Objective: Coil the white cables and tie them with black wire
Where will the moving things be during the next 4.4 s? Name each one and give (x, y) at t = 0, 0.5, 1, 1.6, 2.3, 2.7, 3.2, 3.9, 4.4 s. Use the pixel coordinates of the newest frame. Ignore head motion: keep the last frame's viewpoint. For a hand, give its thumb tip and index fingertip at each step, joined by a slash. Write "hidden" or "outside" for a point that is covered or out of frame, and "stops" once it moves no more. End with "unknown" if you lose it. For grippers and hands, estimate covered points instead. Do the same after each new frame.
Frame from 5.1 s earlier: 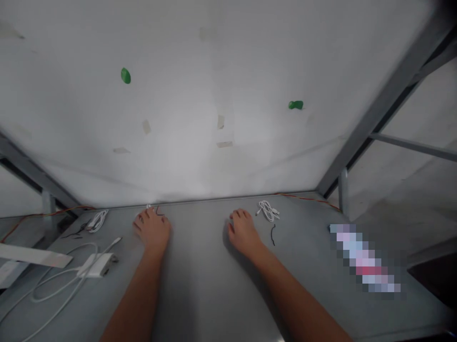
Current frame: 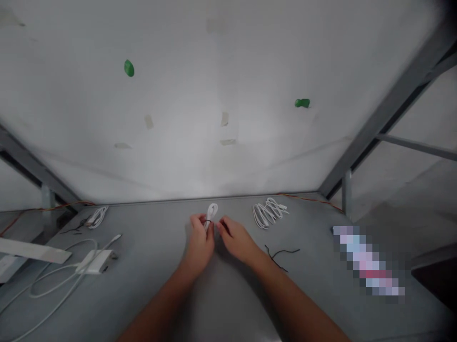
white cable: (211, 215) (217, 225) (217, 231) (225, 229) (192, 217) (200, 216) (213, 225) (220, 224) (206, 223)
black wire tie: (211, 222) (213, 224) (217, 227) (226, 229) (237, 230) (275, 241) stops
left hand: (210, 223)/(205, 216) (221, 226)/(220, 221) unknown
right hand: (218, 224)/(218, 231) (219, 220)/(222, 230) (220, 224)/(219, 232) (222, 217)/(221, 226) (250, 231)/(252, 237) (282, 231)/(285, 237) (225, 233)/(214, 231) (235, 213)/(234, 218) (304, 190)/(300, 197)

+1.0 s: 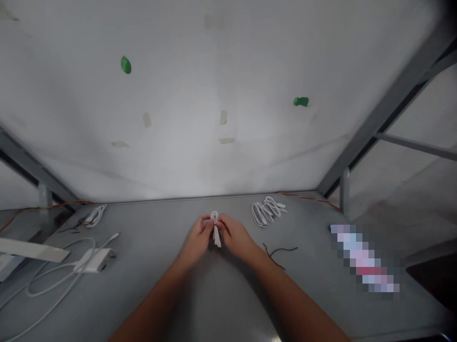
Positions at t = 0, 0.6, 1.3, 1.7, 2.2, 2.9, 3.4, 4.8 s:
white cable: (216, 229) (223, 227) (191, 215) (198, 214) (212, 223) (219, 222) (205, 222) (209, 231)
black wire tie: (215, 225) (224, 227) (235, 229) (273, 239) stops
right hand: (219, 222)/(218, 231) (221, 216)/(220, 224) (249, 230)/(250, 235) (280, 229)/(283, 235) (224, 232)/(213, 229) (233, 212)/(233, 216) (302, 189)/(299, 196) (237, 227)/(242, 223)

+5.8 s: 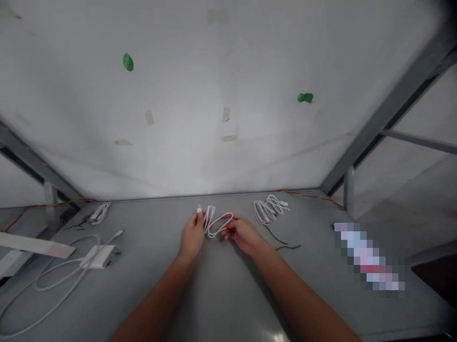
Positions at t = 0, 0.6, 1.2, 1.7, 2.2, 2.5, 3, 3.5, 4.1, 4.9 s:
white cable: (216, 222) (224, 224) (223, 225) (215, 218) (218, 215) (219, 213) (216, 212) (216, 215) (213, 220) (212, 221)
black wire tie: (275, 237) (275, 237) (275, 237) (248, 226) (226, 217) (214, 213) (223, 211) (216, 221) (210, 217) (213, 220)
left hand: (205, 209)/(209, 214) (223, 219)/(223, 219) (218, 216)/(221, 224) (211, 213)/(215, 215) (213, 216)/(216, 212) (215, 218)/(217, 212) (212, 213)/(212, 214) (213, 214)/(212, 214) (211, 218)/(211, 218) (212, 222)/(214, 221)
right hand: (225, 228)/(221, 219) (225, 208)/(220, 221) (239, 217)/(239, 221) (260, 228)/(259, 228) unknown

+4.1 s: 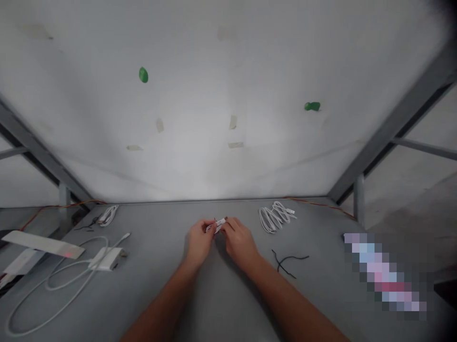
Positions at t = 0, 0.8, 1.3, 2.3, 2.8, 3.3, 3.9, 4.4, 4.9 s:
white cable: (218, 225) (217, 226) (220, 227) (219, 233) (222, 232) (227, 220) (223, 224) (217, 226) (217, 226)
black wire tie: (216, 222) (218, 226) (223, 230) (223, 227) (226, 232) (228, 226) (223, 229) (147, 224) (147, 224)
left hand: (216, 223)/(216, 223) (217, 228)/(219, 227) (225, 230)/(224, 225) (221, 229)/(224, 229) (226, 234)/(228, 230) (226, 240)/(233, 236) (222, 229)/(220, 218) (207, 222)/(209, 218) (202, 225)/(199, 213)
right hand: (227, 231)/(220, 233) (228, 230)/(218, 230) (227, 227)/(224, 229) (228, 226)/(222, 228) (229, 231)/(229, 235) (226, 225)/(227, 228) (223, 230)/(223, 230) (235, 225)/(233, 215) (231, 225)/(231, 212)

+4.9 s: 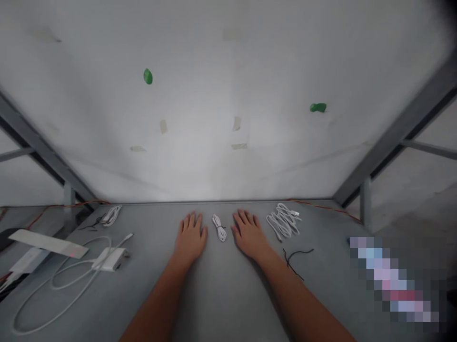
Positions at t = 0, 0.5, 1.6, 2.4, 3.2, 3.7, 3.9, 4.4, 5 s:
white cable: (279, 224) (279, 224) (232, 223) (233, 230) (227, 229) (226, 221) (225, 221) (222, 222) (224, 233)
white cable: (219, 228) (219, 228) (165, 216) (149, 226) stops
left hand: (204, 227)/(201, 214) (204, 227)/(202, 215) (178, 224)/(183, 222) (226, 241)/(236, 237) (186, 212)/(188, 218) (184, 208)/(185, 208) (219, 225)/(222, 225) (223, 228)/(225, 229) (189, 222)/(190, 224)
right hand: (234, 227)/(234, 214) (233, 226)/(234, 214) (235, 230)/(230, 219) (240, 235)/(231, 234) (261, 216)/(263, 220) (274, 205)/(270, 207) (240, 224)/(235, 223) (232, 230)/(229, 229) (251, 230)/(254, 229)

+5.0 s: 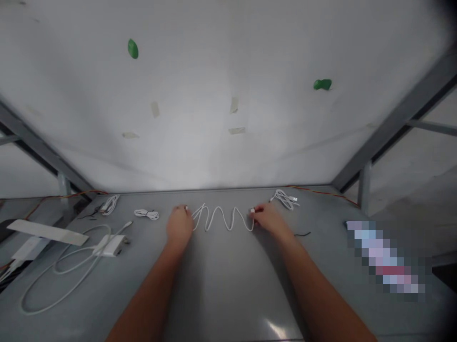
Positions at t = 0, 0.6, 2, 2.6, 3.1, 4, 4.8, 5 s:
white cable: (221, 218) (223, 218) (222, 217) (221, 212) (213, 205) (219, 210) (216, 213) (214, 216)
black wire tie: (287, 244) (287, 244) (293, 246) (280, 206) (221, 211) (221, 216) (212, 208) (213, 211)
left hand: (188, 209)/(189, 211) (217, 208)/(218, 210) (215, 204)/(217, 212) (217, 205)/(218, 211) (213, 203)/(213, 208) (220, 210)/(218, 211) (216, 212)/(214, 213) (214, 213)/(213, 213)
right hand: (249, 216)/(252, 215) (226, 219)/(224, 217) (285, 237)/(287, 235) (284, 204)/(291, 204) (228, 218)/(225, 221) (224, 219)/(221, 226) (221, 220)/(213, 224) (222, 221)/(214, 225)

